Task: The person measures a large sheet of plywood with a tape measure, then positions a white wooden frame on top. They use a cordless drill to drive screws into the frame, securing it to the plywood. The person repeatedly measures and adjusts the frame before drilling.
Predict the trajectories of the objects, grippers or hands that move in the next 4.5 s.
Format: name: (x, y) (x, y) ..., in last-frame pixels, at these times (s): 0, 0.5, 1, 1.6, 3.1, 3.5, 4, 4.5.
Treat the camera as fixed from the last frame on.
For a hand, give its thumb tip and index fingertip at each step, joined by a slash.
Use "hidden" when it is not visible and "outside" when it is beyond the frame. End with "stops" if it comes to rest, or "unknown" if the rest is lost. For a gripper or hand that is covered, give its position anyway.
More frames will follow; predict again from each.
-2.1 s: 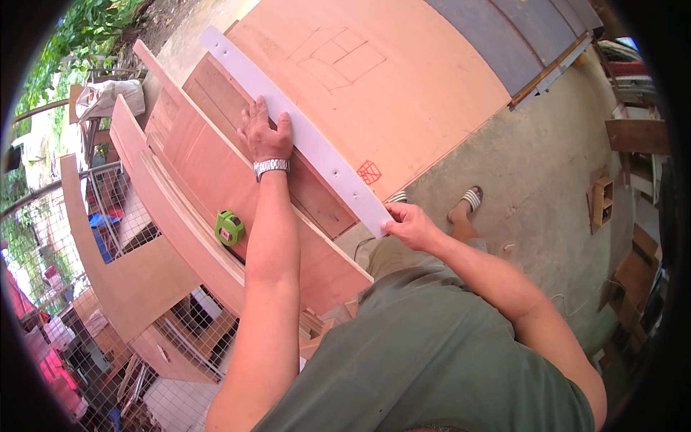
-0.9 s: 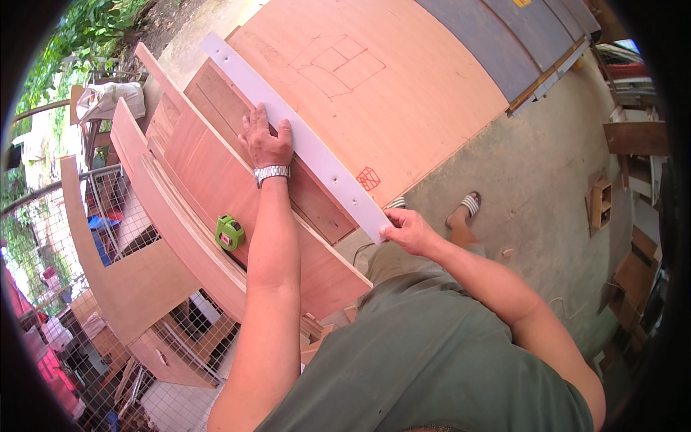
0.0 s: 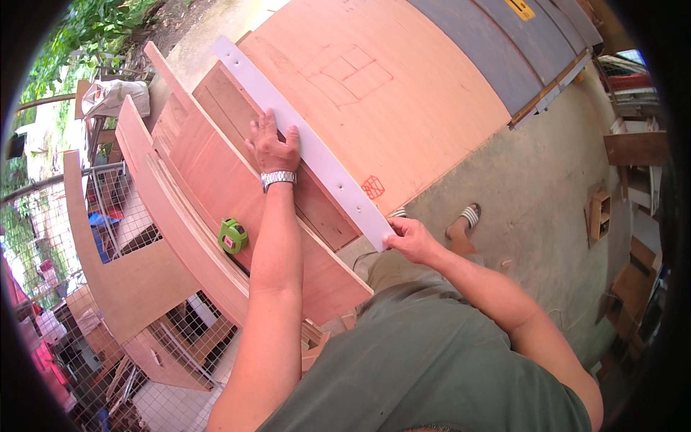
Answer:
right hand: (384, 237)/(378, 231) (385, 237)/(380, 230) (386, 238)/(379, 232) (384, 238)/(377, 232) (486, 254)/(482, 251) (472, 206)/(462, 191) (323, 213)/(323, 213) (252, 203)/(246, 195)

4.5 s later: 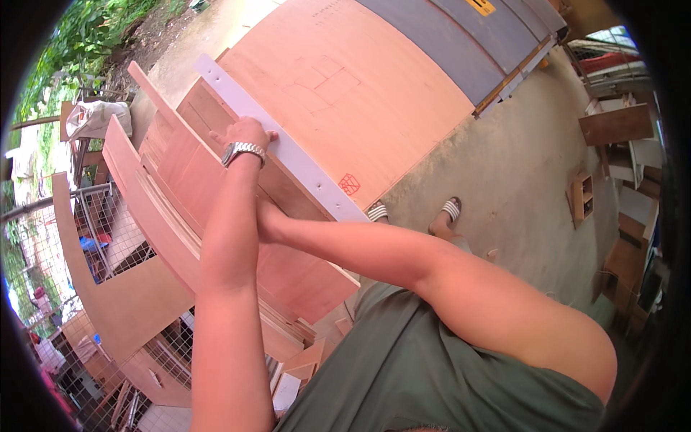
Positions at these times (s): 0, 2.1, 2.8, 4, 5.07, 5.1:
left hand: (273, 134)/(252, 130) (542, 208)/(534, 196) (604, 256)/(603, 252) (531, 387)/(533, 384) (453, 419)/(443, 416) (453, 419)/(442, 417)
right hand: (238, 208)/(232, 202) (458, 331)/(456, 330) (511, 287)/(508, 285) (532, 339)/(533, 331) (445, 400)/(444, 392) (441, 399)/(439, 392)

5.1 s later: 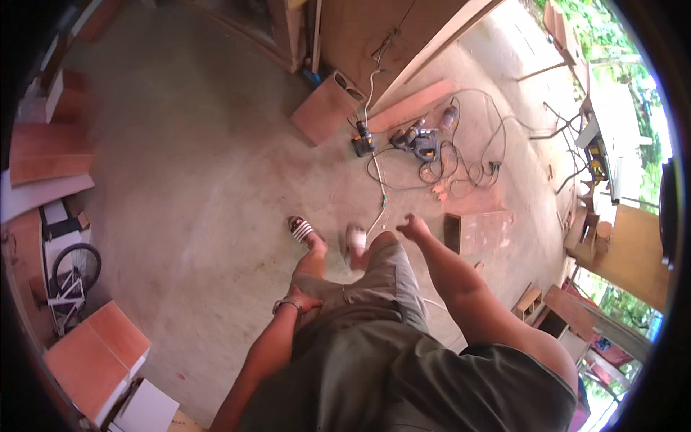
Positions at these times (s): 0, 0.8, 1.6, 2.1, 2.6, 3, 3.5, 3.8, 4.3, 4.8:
gray and yellow cordless drill: (362, 139) (352, 156) (386, 283) (429, 373) (363, 381) (418, 381) (468, 374) (508, 374) (524, 336) (513, 334)
left hand: (321, 303)/(290, 283) (319, 259)/(296, 246) (396, 251)/(395, 265) (425, 343)/(428, 322) (423, 274)/(419, 256) (503, 276)/(502, 263) (535, 302)/(533, 298) (543, 299)/(542, 296) (525, 304)/(523, 302) (516, 304)/(515, 302)
right hand: (396, 227)/(406, 218) (358, 164)/(367, 157) (365, 310)/(397, 277) (411, 376)/(420, 369) (362, 374)/(359, 374) (417, 376)/(413, 376) (467, 374)/(463, 374) (508, 373)/(506, 373) (526, 335)/(525, 334) (517, 333)/(515, 332)

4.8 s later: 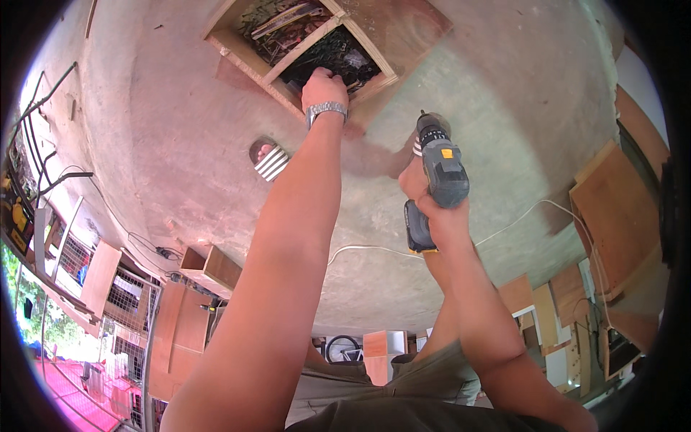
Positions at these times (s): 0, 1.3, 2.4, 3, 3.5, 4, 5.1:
gray and yellow cordless drill: (441, 171) (433, 162) outside outside (67, 392) (47, 349) (38, 303)
small dark screw: hidden hidden (125, 401) (113, 421) (76, 377) (60, 339) (47, 286)
left hand: (338, 77)/(331, 77) (313, 80)/(306, 81) (110, 390)/(118, 397) (111, 416)/(110, 417) (77, 377)/(75, 377) (59, 339)/(57, 338) (47, 284)/(46, 286)
right hand: (419, 196)/(422, 180) (413, 192)/(417, 182) outside outside (74, 399)/(64, 385) (50, 353)/(44, 345) (39, 306)/(36, 300)

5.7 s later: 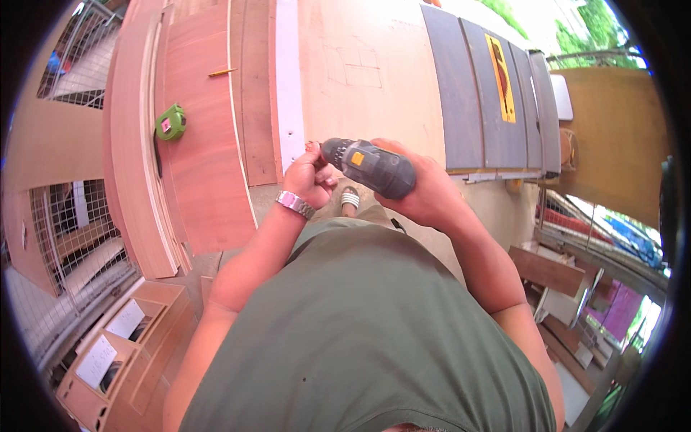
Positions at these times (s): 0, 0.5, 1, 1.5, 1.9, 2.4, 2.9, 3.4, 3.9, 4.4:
gray and yellow cordless drill: (373, 167) (347, 149) (336, 137) (314, 126) (293, 115) (294, 140) (289, 141) (305, 121) (324, 135) (319, 123)
small dark screw: (312, 144) (300, 138) (298, 135) hidden hidden hidden (304, 111) (288, 125) (274, 138) (272, 140)
left hand: (314, 142)/(320, 150) (302, 138)/(309, 143) (301, 133)/(307, 137) (270, 113)/(265, 107) (294, 91)/(295, 56) (284, 103)/(290, 65) (282, 103)/(288, 67) (292, 97)/(299, 65) (297, 66)/(304, 52) (297, 62)/(306, 50)
right hand: (382, 192)/(375, 147) (357, 173)/(347, 131) (350, 158)/(336, 127) (329, 148)/(315, 122) (317, 141)/(311, 125) (312, 151)/(307, 137) (310, 147)/(305, 135) (322, 136)/(303, 111) (339, 149)/(313, 117) (334, 139)/(308, 107)

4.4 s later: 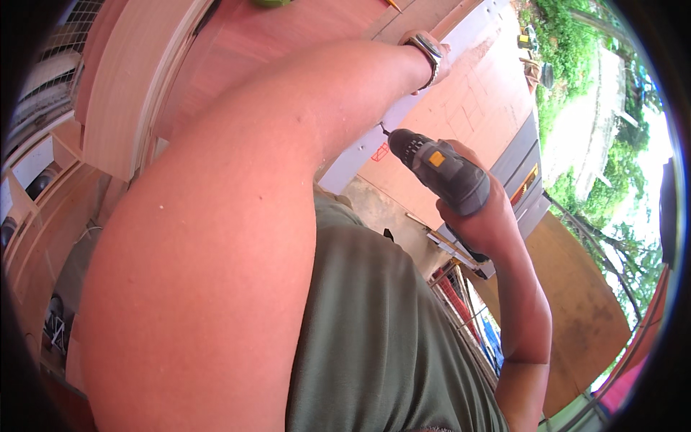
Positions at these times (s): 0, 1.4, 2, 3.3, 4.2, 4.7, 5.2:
gray and yellow cordless drill: (445, 173) (448, 164) (447, 167) (441, 161) (423, 157) (442, 239) (455, 258)
left hand: (434, 58)/(444, 52) (439, 60)/(442, 53) (442, 64)/(440, 53) (427, 73)/(440, 50) (431, 73)/(440, 58) (394, 73)/(429, 54) (384, 65)/(422, 44)
right hand: (446, 200)/(447, 145) (451, 188)/(450, 139) (443, 205)/(454, 172) (444, 187)/(443, 137) (428, 177)/(421, 134) (429, 258)/(453, 220) (442, 268)/(452, 253)

